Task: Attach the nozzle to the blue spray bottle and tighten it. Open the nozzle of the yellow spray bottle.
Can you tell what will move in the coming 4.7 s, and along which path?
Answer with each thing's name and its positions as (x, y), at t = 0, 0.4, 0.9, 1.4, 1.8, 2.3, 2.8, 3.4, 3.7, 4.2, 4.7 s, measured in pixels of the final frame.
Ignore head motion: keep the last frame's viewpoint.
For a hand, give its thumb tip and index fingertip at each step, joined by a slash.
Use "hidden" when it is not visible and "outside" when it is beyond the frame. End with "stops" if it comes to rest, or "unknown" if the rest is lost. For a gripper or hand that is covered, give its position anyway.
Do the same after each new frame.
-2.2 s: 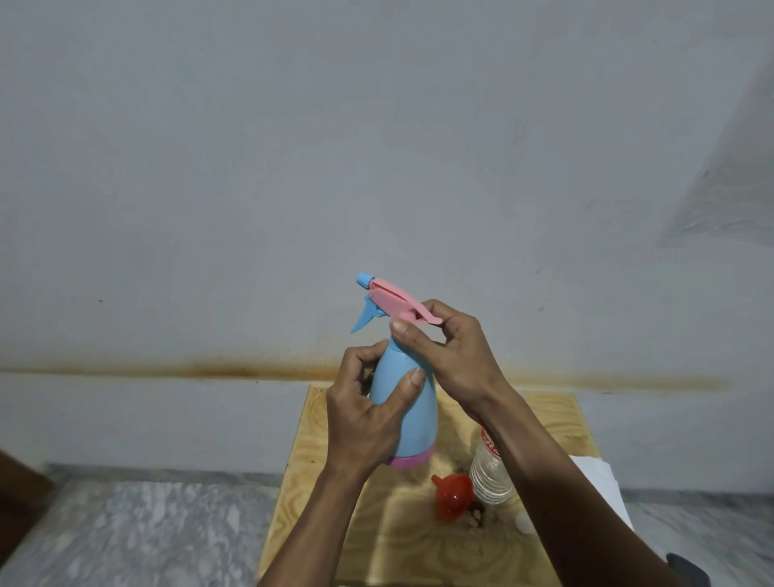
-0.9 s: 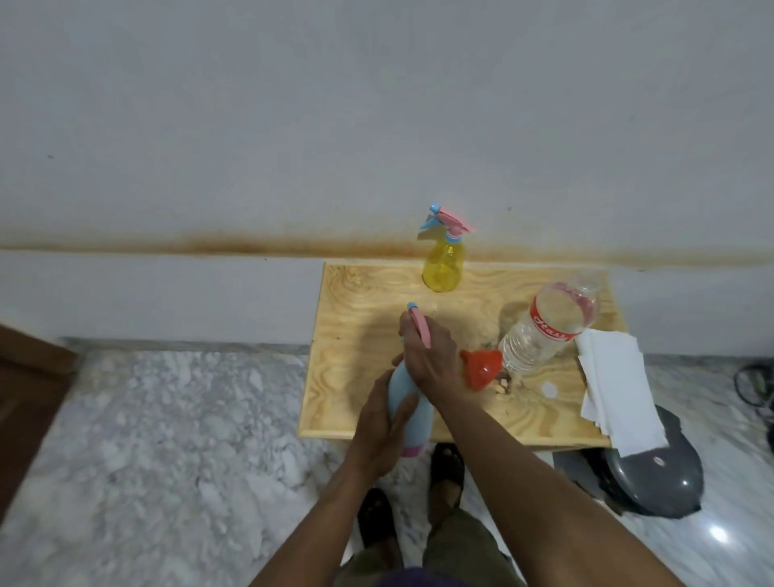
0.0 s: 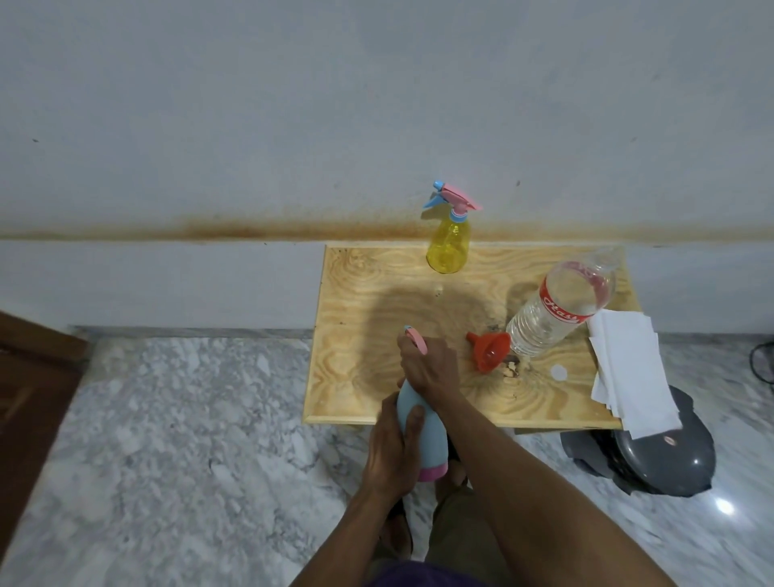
blue spray bottle with pink nozzle: (422, 421) (432, 421) (434, 420) (440, 420) (400, 354) (376, 258) (365, 245) (363, 241) (372, 241) stops
yellow translucent bottle: (449, 247) (449, 247) (449, 247) (449, 247) (449, 247) (449, 247) (449, 247) (449, 247) (449, 247) (443, 241) (436, 266)
pink spray nozzle with blue collar and tube: (455, 198) (455, 198) (455, 198) (455, 198) (455, 198) (455, 198) (455, 198) (455, 198) (455, 198) (454, 198) (447, 214)
left hand: (419, 407)/(410, 391) (432, 405)/(419, 385) (435, 407)/(424, 390) (445, 405)/(432, 388) (412, 366)/(380, 327) (396, 265)/(363, 244) (374, 252)/(355, 233) (373, 251)/(361, 236) (389, 271)/(362, 263) unknown
right hand: (400, 331)/(399, 361) (423, 332)/(418, 362) (432, 328)/(426, 354) (439, 330)/(433, 359) (374, 285)/(383, 297) (370, 230)/(378, 226) (364, 224)/(363, 212) (367, 221)/(371, 205) (416, 236)/(427, 222) (447, 207)/(460, 194) (443, 217)/(453, 208)

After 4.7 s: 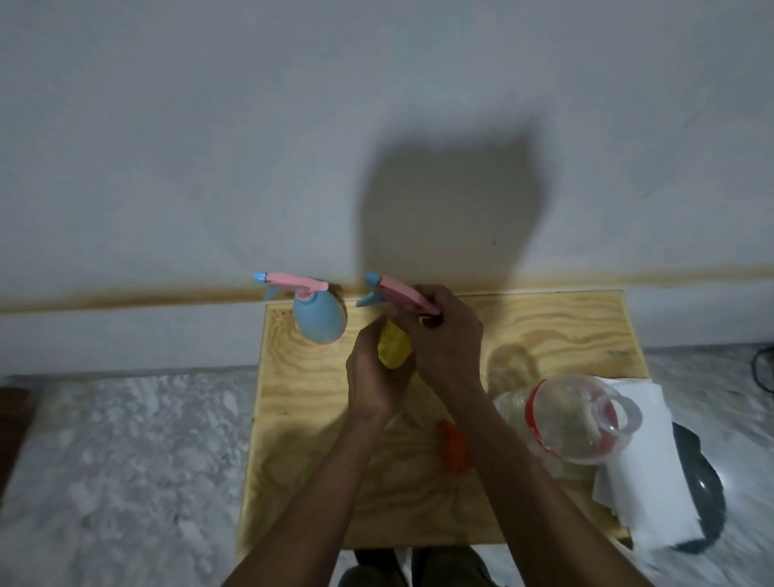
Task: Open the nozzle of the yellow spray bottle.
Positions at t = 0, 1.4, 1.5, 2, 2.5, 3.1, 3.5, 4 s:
yellow translucent bottle: (395, 345) (372, 552) (364, 547) (361, 562) (358, 546) (303, 511) (330, 480) (346, 473)
pink spray nozzle with blue collar and tube: (400, 294) (322, 482) (319, 483) (343, 486) (362, 437) (442, 392) (403, 435) (394, 431)
left hand: (411, 353)/(391, 317) outside/(320, 554) outside/(307, 554) outside/(302, 562) outside/(312, 535) (287, 563)/(247, 488) (329, 502)/(297, 458) (348, 496)/(323, 457)
right hand: (392, 310)/(405, 295) (327, 554)/(349, 498) (326, 545)/(343, 497) (314, 548)/(321, 510) (340, 492)/(328, 453) (428, 420)/(429, 411) (399, 455)/(413, 454) (398, 453)/(411, 433)

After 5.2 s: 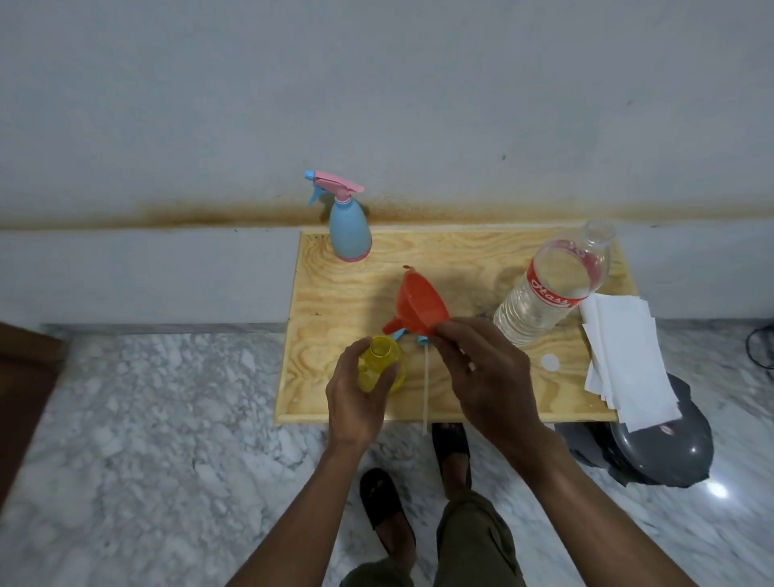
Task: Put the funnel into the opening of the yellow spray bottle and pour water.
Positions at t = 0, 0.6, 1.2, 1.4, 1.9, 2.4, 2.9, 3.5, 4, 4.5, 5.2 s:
red plastic funnel: (417, 305) (386, 329) (383, 329) (382, 334) stops
clear water bottle with red label: (554, 284) (554, 284) (554, 284) (554, 284) (554, 284) (555, 288) (543, 273) (530, 263) (482, 285) (478, 305) (476, 312)
left hand: (394, 365)/(371, 341) (398, 364)/(375, 338) (399, 363)/(372, 337) (402, 365)/(374, 338) (376, 391)/(334, 333) (424, 358)/(354, 309) (420, 356)/(361, 309) (423, 356)/(363, 306) (424, 357)/(366, 303) (419, 361)/(363, 306) (416, 360)/(361, 305)
right hand: (440, 337)/(439, 326) (414, 353)/(407, 343) (398, 362)/(411, 328) (399, 365)/(411, 329) (446, 353)/(461, 325) (516, 313)/(587, 280) (502, 300)/(547, 260) (507, 297)/(531, 239) (515, 339)/(490, 257) (530, 344)/(488, 270) (535, 340)/(490, 272)

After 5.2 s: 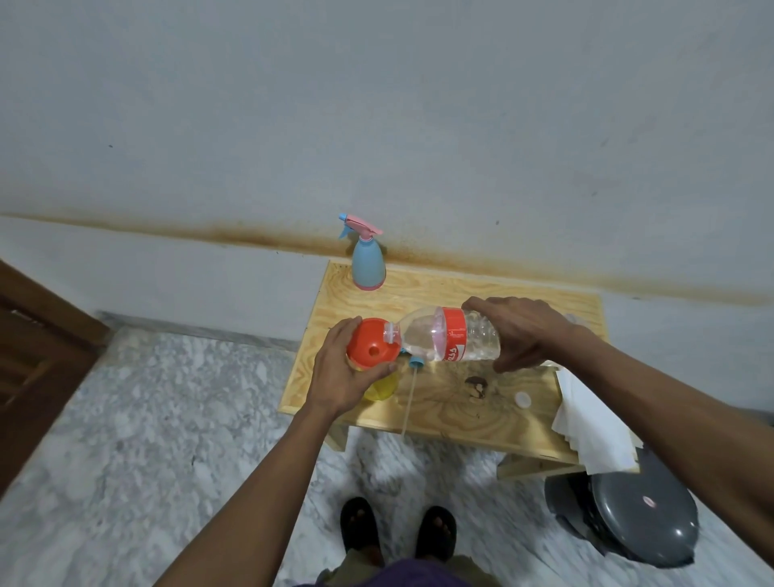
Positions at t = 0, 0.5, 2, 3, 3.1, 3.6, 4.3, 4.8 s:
red plastic funnel: (373, 344) (373, 343) (374, 345) (373, 345) (374, 345) (370, 336) (465, 373) (471, 370)
clear water bottle with red label: (447, 334) (450, 338) (443, 332) (530, 325) (531, 325) (529, 330) stops
left hand: (395, 365)/(359, 317) (395, 366)/(358, 317) (394, 369)/(360, 318) (391, 370)/(364, 315) (392, 370)/(364, 316) (392, 359)/(358, 305) (463, 386)/(475, 343) (471, 381)/(479, 338)
right hand: (494, 365)/(464, 305) (500, 365)/(466, 307) (464, 380)/(458, 324) (492, 336)/(544, 325) (490, 337)/(546, 325) (499, 345)/(547, 331) (511, 353)/(549, 328) (522, 356)/(554, 329)

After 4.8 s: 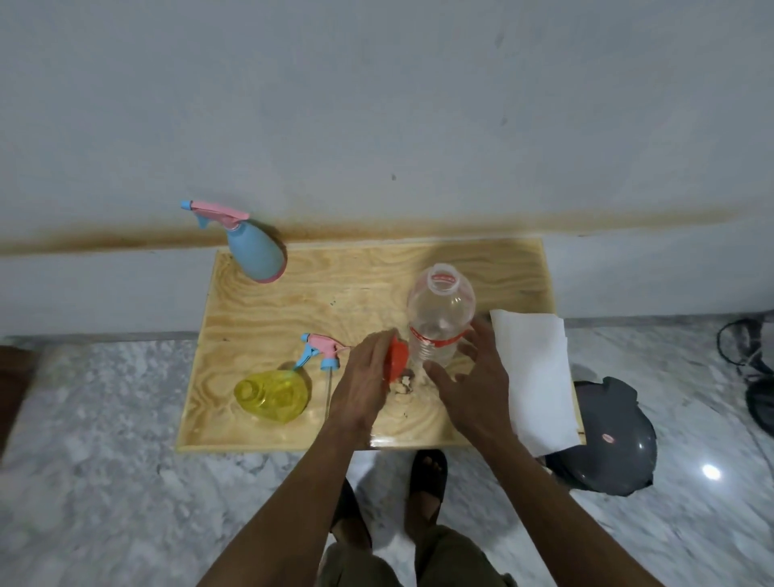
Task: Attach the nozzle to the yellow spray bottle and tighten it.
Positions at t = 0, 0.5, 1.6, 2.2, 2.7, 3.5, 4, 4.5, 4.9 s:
yellow translucent bottle: (272, 396) (272, 396) (242, 381) (206, 304) (187, 296) (196, 306) (197, 300) stops
pink spray nozzle with blue collar and tube: (322, 346) (322, 346) (305, 263) outside (139, 161) (154, 146) (154, 121) (171, 111) (187, 119)
left hand: (388, 383)/(390, 329) (330, 452)/(315, 451) (252, 388)/(223, 356) (212, 320)/(177, 268) (197, 295)/(129, 239) (186, 298)/(127, 243) (175, 281)/(134, 226) (160, 272)/(141, 211) (154, 267)/(134, 211)
right hand: (423, 365)/(466, 316) (381, 408)/(388, 402) (291, 284)/(324, 273) (2, 16)/outside (106, 202)/(138, 177) (113, 204)/(139, 174) (139, 186)/(150, 167) (139, 179)/(148, 176) (122, 185)/(155, 167)

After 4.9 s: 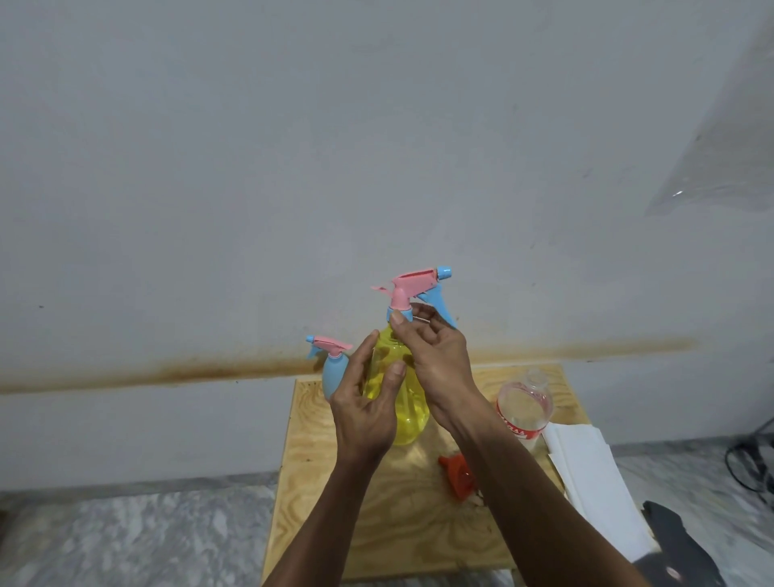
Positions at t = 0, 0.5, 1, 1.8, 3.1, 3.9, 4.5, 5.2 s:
yellow translucent bottle: (398, 386) (397, 393) (400, 411) (443, 511) outside outside outside (420, 488)
pink spray nozzle with blue collar and tube: (415, 286) (403, 303) (391, 301) (448, 389) (435, 484) (446, 484) (434, 496) (413, 402)
left hand: (398, 363)/(376, 332) (397, 367)/(377, 337) (398, 383)/(379, 351) (434, 478)/(426, 455) (427, 584)/(410, 550) (439, 583)/(422, 552) outside/(420, 568) (430, 482)/(397, 455)
right hand: (391, 317)/(396, 309) (393, 327)/(398, 319) (400, 332)/(396, 332) (433, 382)/(420, 390) (425, 475)/(418, 502) (436, 478)/(430, 503) (420, 493)/(419, 524) (411, 421)/(416, 418)

